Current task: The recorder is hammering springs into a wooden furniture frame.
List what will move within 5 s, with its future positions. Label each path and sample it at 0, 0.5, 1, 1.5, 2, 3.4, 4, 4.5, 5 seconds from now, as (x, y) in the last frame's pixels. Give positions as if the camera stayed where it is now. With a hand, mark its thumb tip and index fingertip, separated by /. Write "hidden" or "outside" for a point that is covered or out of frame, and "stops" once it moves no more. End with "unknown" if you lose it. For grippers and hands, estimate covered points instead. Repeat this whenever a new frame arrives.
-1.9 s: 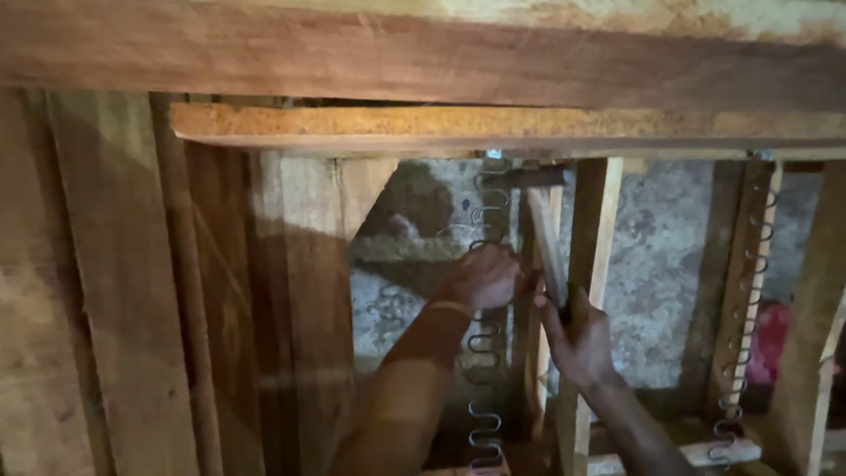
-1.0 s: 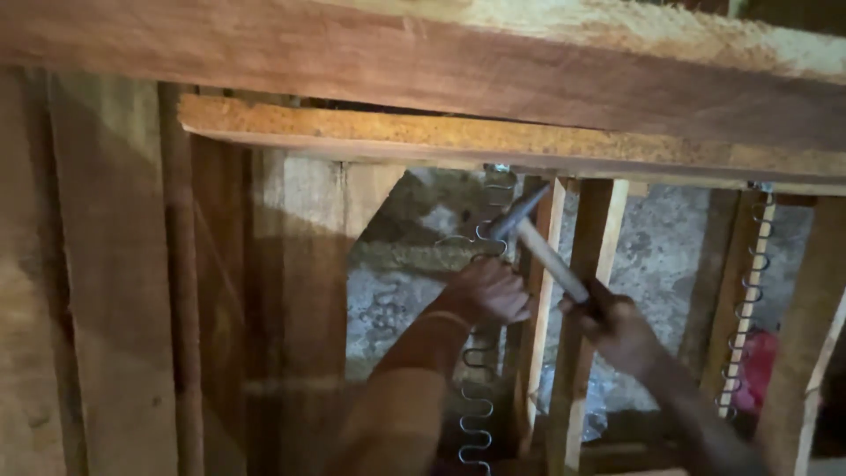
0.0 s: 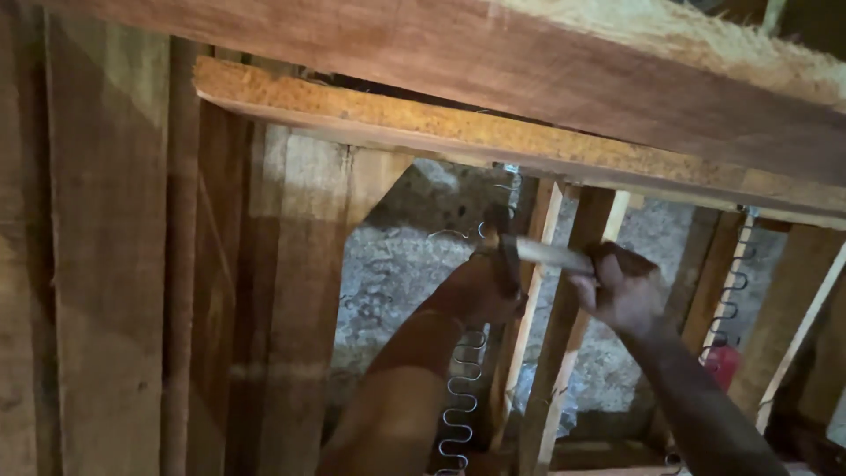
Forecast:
wooden-handled hammer: (549, 255) (541, 231) (575, 213) (644, 220) (574, 253) (625, 342) (574, 245) (556, 299) (543, 301)
left hand: (511, 309)/(505, 307) (507, 305)/(499, 301) (516, 307)/(499, 307) (520, 305)/(501, 304) (514, 308)/(502, 303) (519, 303)/(537, 277) (491, 275)/(455, 244) (490, 275)/(458, 247) (498, 291)/(451, 251)
right hand: (575, 270)/(593, 249) (560, 259)/(582, 261) (585, 245)/(595, 246) (618, 194)/(615, 169) (569, 235)/(547, 263) (648, 407)/(647, 369) (580, 281)/(585, 258) (565, 341)/(553, 363) (540, 310)/(517, 329)

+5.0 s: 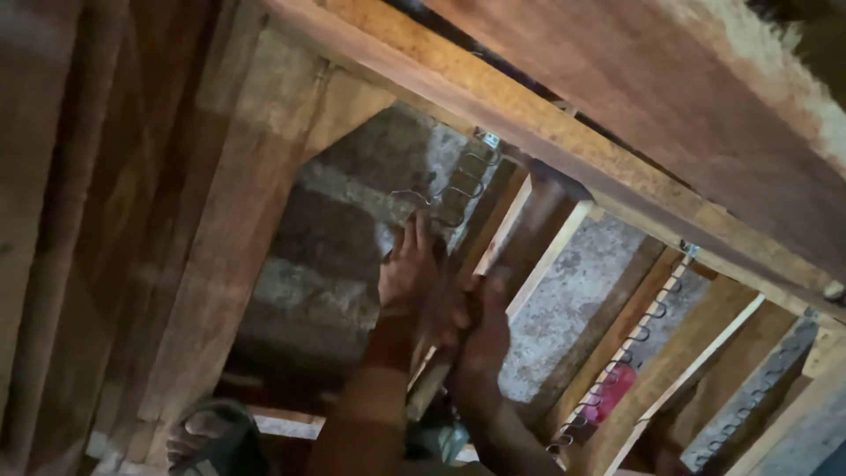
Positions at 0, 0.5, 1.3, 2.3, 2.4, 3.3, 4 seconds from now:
wooden-handled hammer: (492, 280) (507, 290) (487, 288) (548, 224) (555, 201) (565, 211) (603, 208)
left hand: (451, 263)/(417, 212) (445, 245)/(421, 207) (441, 242)/(418, 206) (444, 242)/(421, 202) (445, 242)/(423, 203) (447, 244)/(428, 208) (451, 251)/(425, 207)
right hand: (487, 288)/(460, 301) (519, 282)/(493, 290) (499, 271)/(472, 281) (547, 256)/(557, 247) (553, 235)/(571, 232) (565, 236)/(585, 236) (597, 225)/(611, 213)

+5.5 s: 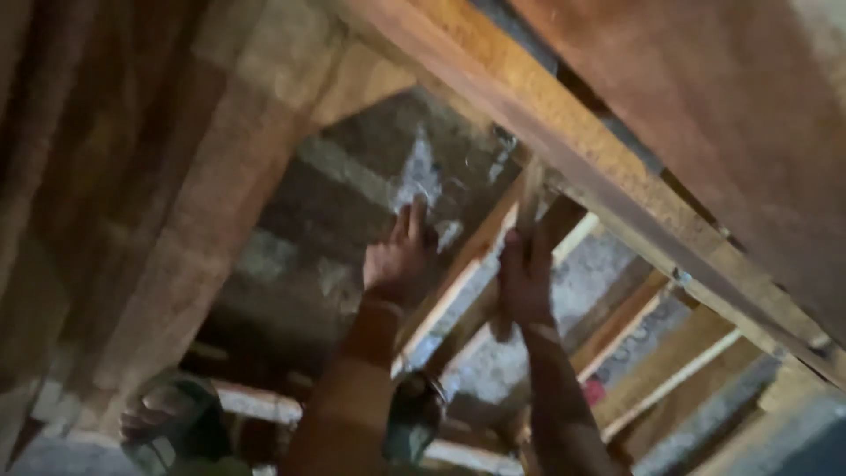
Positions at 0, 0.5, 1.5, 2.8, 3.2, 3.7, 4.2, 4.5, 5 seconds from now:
wooden-handled hammer: (522, 225) (527, 225) (521, 222) (558, 242) (524, 233) (517, 245) (503, 307) (464, 298) (474, 285)
left hand: (434, 237)/(420, 199) (434, 237)/(417, 194) (435, 246)/(415, 200) (434, 237)/(416, 195) (434, 234)/(418, 195) (432, 240)/(413, 196) (431, 237)/(409, 197) (438, 277)/(416, 196) (433, 275)/(411, 197)
right hand: (505, 232)/(507, 238) (510, 235)/(510, 243) (509, 226)/(506, 221) (551, 209)/(532, 205) (509, 226)/(501, 225) (512, 245)/(500, 254) (515, 286)/(491, 276) (470, 264)/(442, 294) (488, 256)/(473, 264)

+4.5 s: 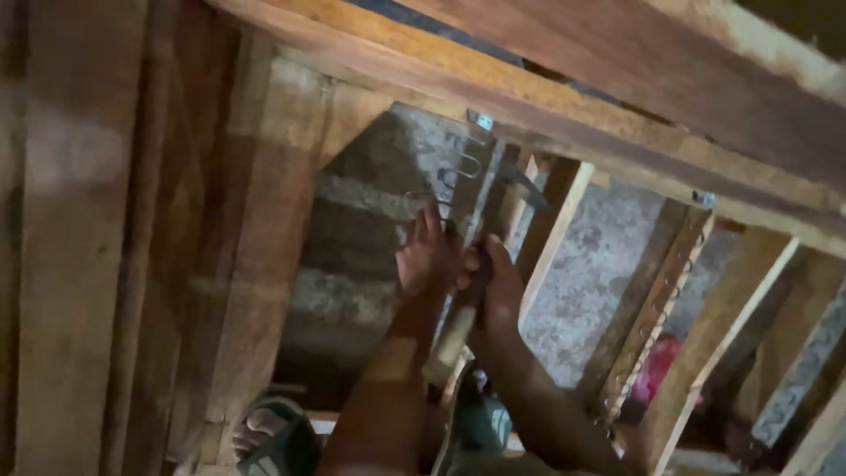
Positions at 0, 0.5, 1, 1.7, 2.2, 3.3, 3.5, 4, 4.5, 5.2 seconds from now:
wooden-handled hammer: (484, 258) (490, 246) (488, 248) (490, 254) (526, 234) (511, 184) (505, 181) (504, 186) (561, 369) (572, 414)
left hand: (466, 260)/(429, 196) (463, 261)/(426, 199) (467, 241)/(427, 196) (465, 227)/(429, 197) (462, 227)/(426, 198) (463, 222)/(425, 193) (462, 223)/(424, 192) (457, 226)/(422, 194) (458, 233)/(418, 220) (442, 213)/(409, 182)
right hand: (482, 228)/(465, 260) (495, 219)/(485, 229) (491, 223)/(479, 238) (507, 233)/(489, 244) (522, 279)/(532, 257) (515, 224)/(512, 173) (518, 230)/(514, 174) (507, 236)/(509, 188) (546, 406)/(552, 394) (549, 421)/(568, 401)

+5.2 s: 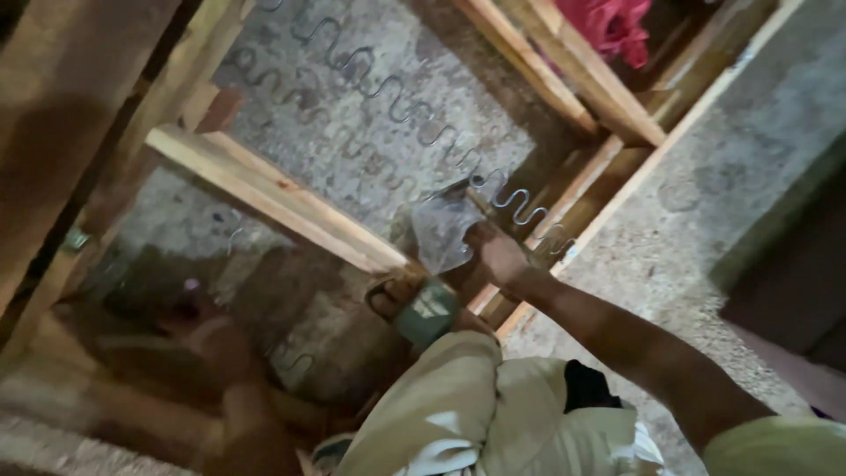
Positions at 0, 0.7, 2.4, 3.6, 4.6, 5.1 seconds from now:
wooden-handled hammer: (492, 214) (477, 213) (491, 197) (294, 224) (157, 212) (157, 213)
small metal nail: hidden hidden (121, 295) (63, 267) (68, 271) (77, 261)
left hand: (191, 289)/(155, 304) (175, 330)/(174, 317) (133, 313)/(119, 289) (73, 275)/(67, 270) (99, 282)/(72, 273) (98, 276)/(79, 264)
right hand: (481, 245)/(475, 213) (460, 276)/(449, 260) (514, 237)/(507, 219) (304, 280)/(300, 256) (182, 278)/(176, 253) (182, 279)/(155, 248)

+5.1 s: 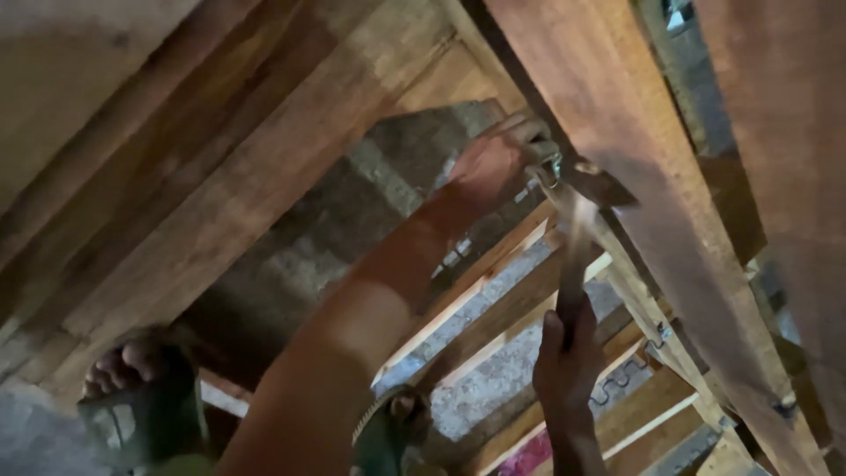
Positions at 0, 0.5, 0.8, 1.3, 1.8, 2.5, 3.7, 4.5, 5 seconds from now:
wooden-handled hammer: (575, 258) (567, 248) (585, 263) (580, 260) (697, 333) (625, 279) (526, 266) (543, 268) (535, 248)
zigzag metal spring: (430, 280) (430, 280) (430, 280) (404, 300) (395, 308) (400, 316) (396, 297) (394, 298) (392, 303)
left hand: (523, 163)/(542, 155) (523, 168)/(526, 161) (519, 209)/(521, 161) (488, 236)/(476, 220) (483, 232)/(478, 218) (478, 232)/(476, 220) (474, 224)/(470, 210) (484, 231)/(473, 206) (478, 227)/(471, 195)
right hand: (551, 310)/(576, 284) (552, 304)/(574, 277) (565, 323)/(584, 299) (567, 319)/(583, 308) (594, 342)/(613, 325) (582, 323)/(598, 309) (539, 325)/(563, 294) (546, 314)/(556, 295) (537, 305)/(541, 297)

